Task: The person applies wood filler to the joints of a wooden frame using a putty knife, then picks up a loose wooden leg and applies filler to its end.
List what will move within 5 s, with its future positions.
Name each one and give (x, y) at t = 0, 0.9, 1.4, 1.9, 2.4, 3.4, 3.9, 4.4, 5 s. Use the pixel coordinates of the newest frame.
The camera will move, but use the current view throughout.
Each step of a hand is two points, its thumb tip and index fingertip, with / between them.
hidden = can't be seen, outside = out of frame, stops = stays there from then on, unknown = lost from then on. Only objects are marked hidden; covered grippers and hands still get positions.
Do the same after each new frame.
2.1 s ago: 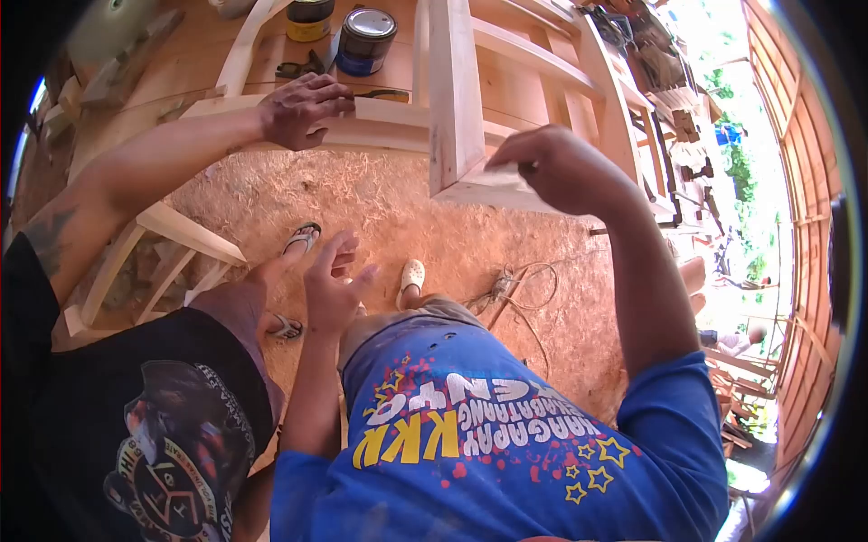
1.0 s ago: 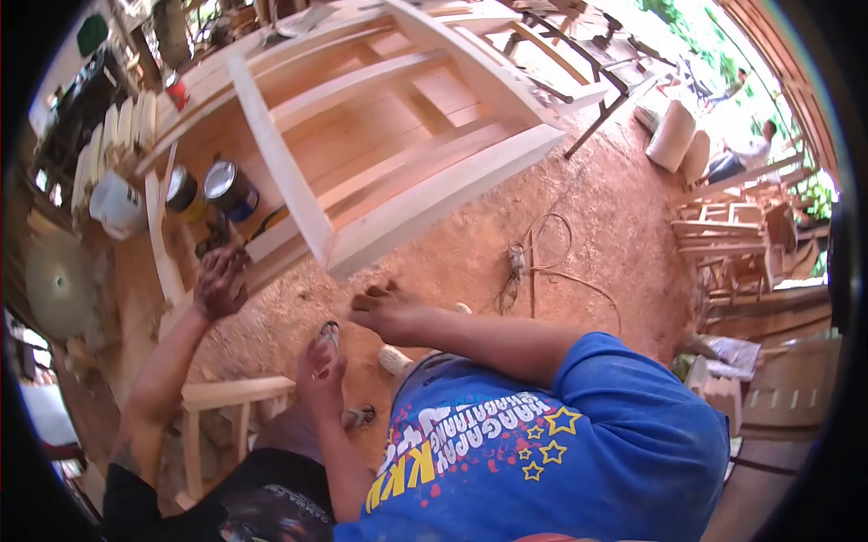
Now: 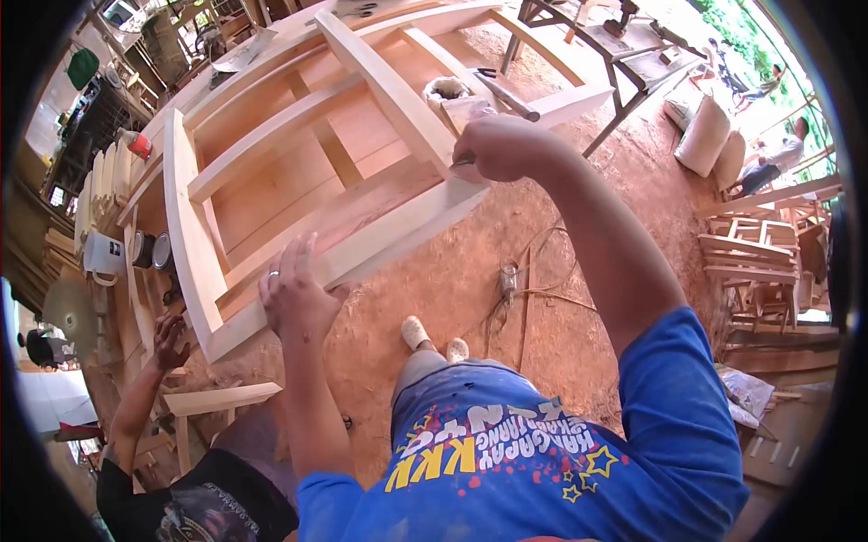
flat metal putty scraper: (465, 165) (478, 181) (485, 190) (506, 170) (501, 243) (485, 239) (478, 235) (488, 238) (487, 176)
wooden frame with mitred corners: (305, 163) (300, 160) (295, 163) (290, 162) (298, 157) (284, 159) (285, 155) (283, 156) (293, 154)
left hand: (344, 286)/(309, 236) (346, 278)/(312, 231) (355, 277)/(326, 255) (348, 281)/(322, 261) (388, 265)/(358, 235) (382, 266)/(356, 244) (387, 265)/(357, 239) (386, 269)/(353, 238) (391, 261)/(361, 237)
right hand: (484, 161)/(465, 166) (499, 163)/(473, 184) (494, 165)/(489, 181) (519, 148)/(505, 164) (513, 239)/(502, 220) (490, 239)/(492, 217) (485, 231)/(485, 210) (492, 252)/(484, 216) (497, 183)/(476, 173)

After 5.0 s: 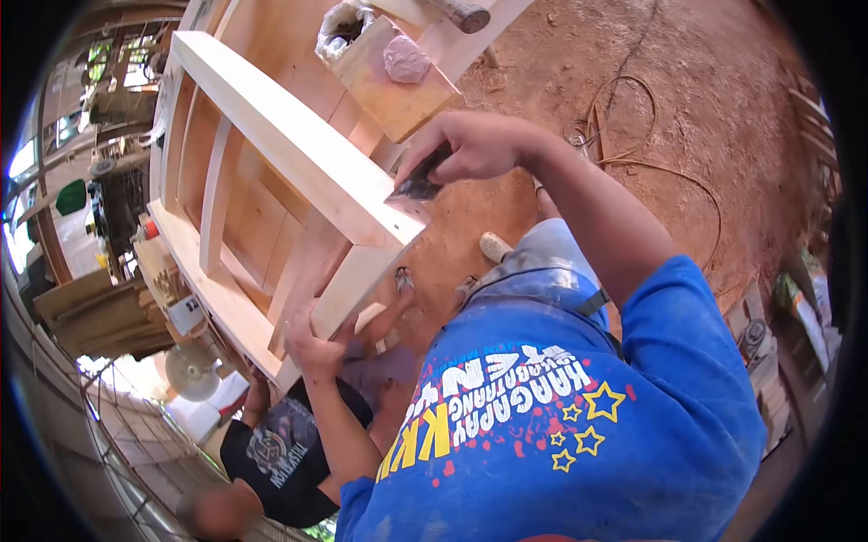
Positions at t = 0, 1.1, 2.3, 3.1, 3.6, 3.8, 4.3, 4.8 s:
flat metal putty scraper: (420, 179) (429, 212) outside outside (323, 329) (309, 358) (186, 249) (275, 348)
small wooden board with pink filler: (396, 77) (396, 77) (396, 77) (284, 96) (303, 308) (293, 343) (279, 301) (280, 302)
left hand: (355, 315)/(319, 303) (356, 314)/(320, 301) (301, 75)/(282, 84) (230, 131)/(275, 82) (265, 323)/(281, 268) (261, 354)/(271, 302) (236, 312)/(260, 266) (255, 321)/(268, 288)
right hand: (441, 182)/(400, 187) (456, 212)/(400, 218) outside outside (403, 346)/(335, 385) (382, 365)/(325, 406) (224, 213)/(175, 267) (304, 311)/(261, 375)

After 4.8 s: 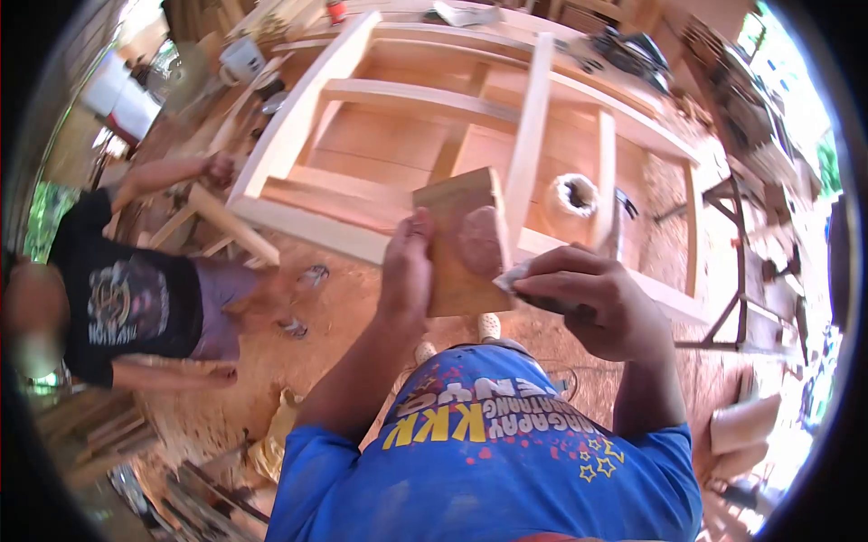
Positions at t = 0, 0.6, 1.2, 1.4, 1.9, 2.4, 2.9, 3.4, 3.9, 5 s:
flat metal putty scraper: (529, 287) (552, 217) (569, 262) (587, 276) (678, 237) (682, 263) (668, 228) (666, 250) (645, 233) (624, 197)
small wooden board with pink filler: (464, 243) (494, 265) (491, 294) (483, 263) (605, 192) (604, 167) (625, 148) (609, 170) (632, 170) (632, 170)
left hand: (416, 209)/(444, 216) (458, 226)/(495, 228) (459, 247)/(495, 254) (450, 208)/(481, 212) (614, 151)/(600, 153) (602, 138)/(592, 145) (623, 130)/(610, 137) (610, 149)/(598, 153) (658, 144)/(635, 127) (391, 235)/(373, 244)
right hand: (565, 304)/(523, 287) (561, 259)/(554, 228) (570, 312)/(554, 278) (599, 308)/(589, 282) (688, 241)/(689, 230) (695, 259)/(693, 256) (679, 229)/(678, 227) (675, 253)/(675, 248) (654, 243)/(654, 229) (639, 196)/(647, 185)

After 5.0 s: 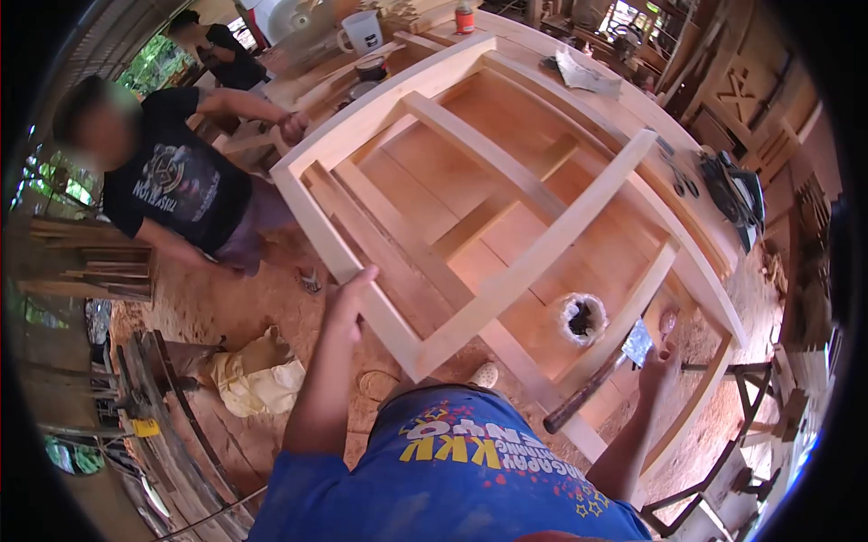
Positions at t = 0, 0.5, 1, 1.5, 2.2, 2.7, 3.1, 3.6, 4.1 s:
wooden frame with mitred corners: (468, 183) (458, 172) (445, 191) (444, 198) (444, 208) (428, 212) (431, 224) (434, 201) (429, 185)
left hand: (372, 270)/(365, 266) (377, 274)/(369, 261) (318, 282)/(319, 269) (320, 290)/(315, 275) (299, 300)/(299, 284) (292, 297)/(296, 296) (281, 289)/(285, 279) (296, 287)/(302, 276) (316, 288)/(317, 271)
right hand: (653, 352)/(668, 344) (591, 345)/(613, 329) (566, 305)/(585, 291) (556, 125)/(575, 110) (557, 147)/(576, 143) (561, 153)/(582, 151) (567, 199)/(580, 174) (566, 142)/(567, 136) (672, 355)/(668, 362)

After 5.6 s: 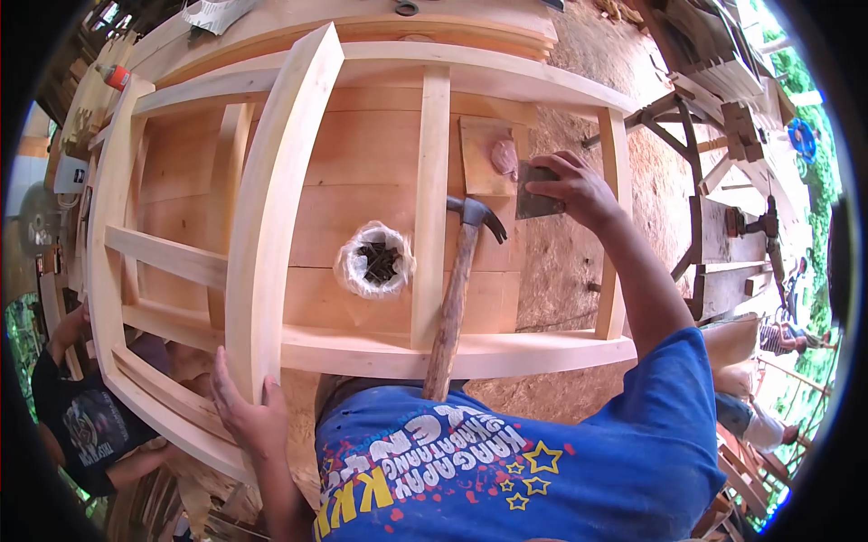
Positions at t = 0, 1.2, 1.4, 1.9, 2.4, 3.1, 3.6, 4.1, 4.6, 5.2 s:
flat metal putty scraper: (537, 192) (536, 181) (582, 135) (439, 201) (208, 495) (126, 413) (112, 399) (105, 395) (104, 403) (111, 384)
wooden frame with mitred corners: (176, 260) (177, 257) (179, 260) (189, 262) (198, 265) (198, 265) (206, 283) (204, 281) (203, 274) (211, 289)
left hand: (263, 384)/(218, 350) (268, 385)/(217, 348) (272, 391)/(220, 356) (266, 451)/(208, 433) (208, 504)/(191, 490) (150, 446)/(129, 437) (129, 409)/(113, 390) stops
right hand: (554, 200)/(533, 189) (560, 180)/(541, 171) (582, 157)/(583, 135) (454, 242)/(444, 210) (211, 505)/(196, 481) (129, 431)/(131, 424) (115, 408)/(116, 403) (109, 403)/(108, 393) (113, 413)/(108, 404) (116, 392)/(115, 384)

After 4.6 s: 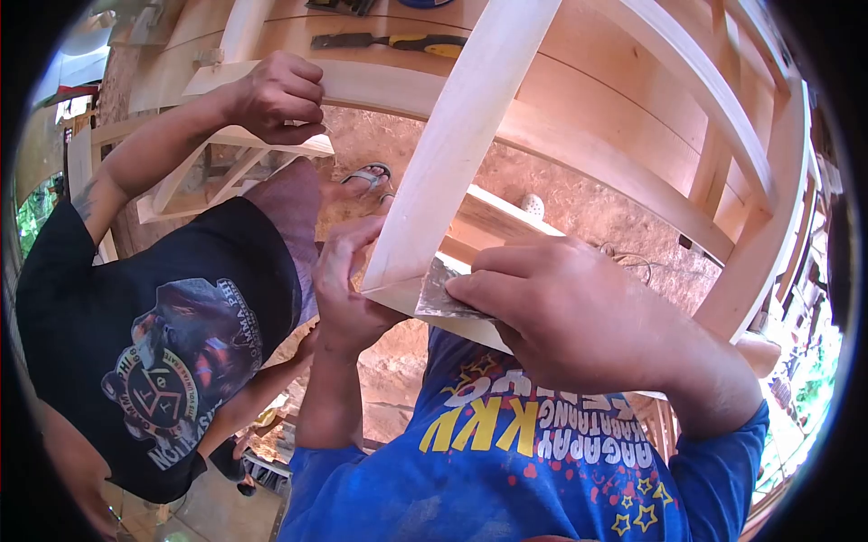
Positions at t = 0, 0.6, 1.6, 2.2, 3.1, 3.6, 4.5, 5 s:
flat metal putty scraper: (450, 290) (560, 236) (541, 256) (501, 256) (514, 247) (530, 303) (402, 203) (591, 210)
wooden frame with mitred corners: (651, 129) (657, 149) (668, 161) (659, 147) (665, 137) (665, 136) (634, 67) (686, 22)
left hand: (433, 289)/(383, 224) (443, 295)/(398, 238) (441, 294)/(400, 238) (433, 293)/(389, 226) (430, 274)/(394, 220) (453, 299)/(406, 212) (452, 195)/(409, 123) (418, 165)/(378, 99)
right hand: (511, 323)/(472, 293) (578, 261)/(558, 235) (545, 273)/(527, 243) (506, 270)/(489, 245) (517, 258)/(501, 239) (530, 316)/(527, 280) (415, 230)/(395, 189) (571, 241)/(578, 195)

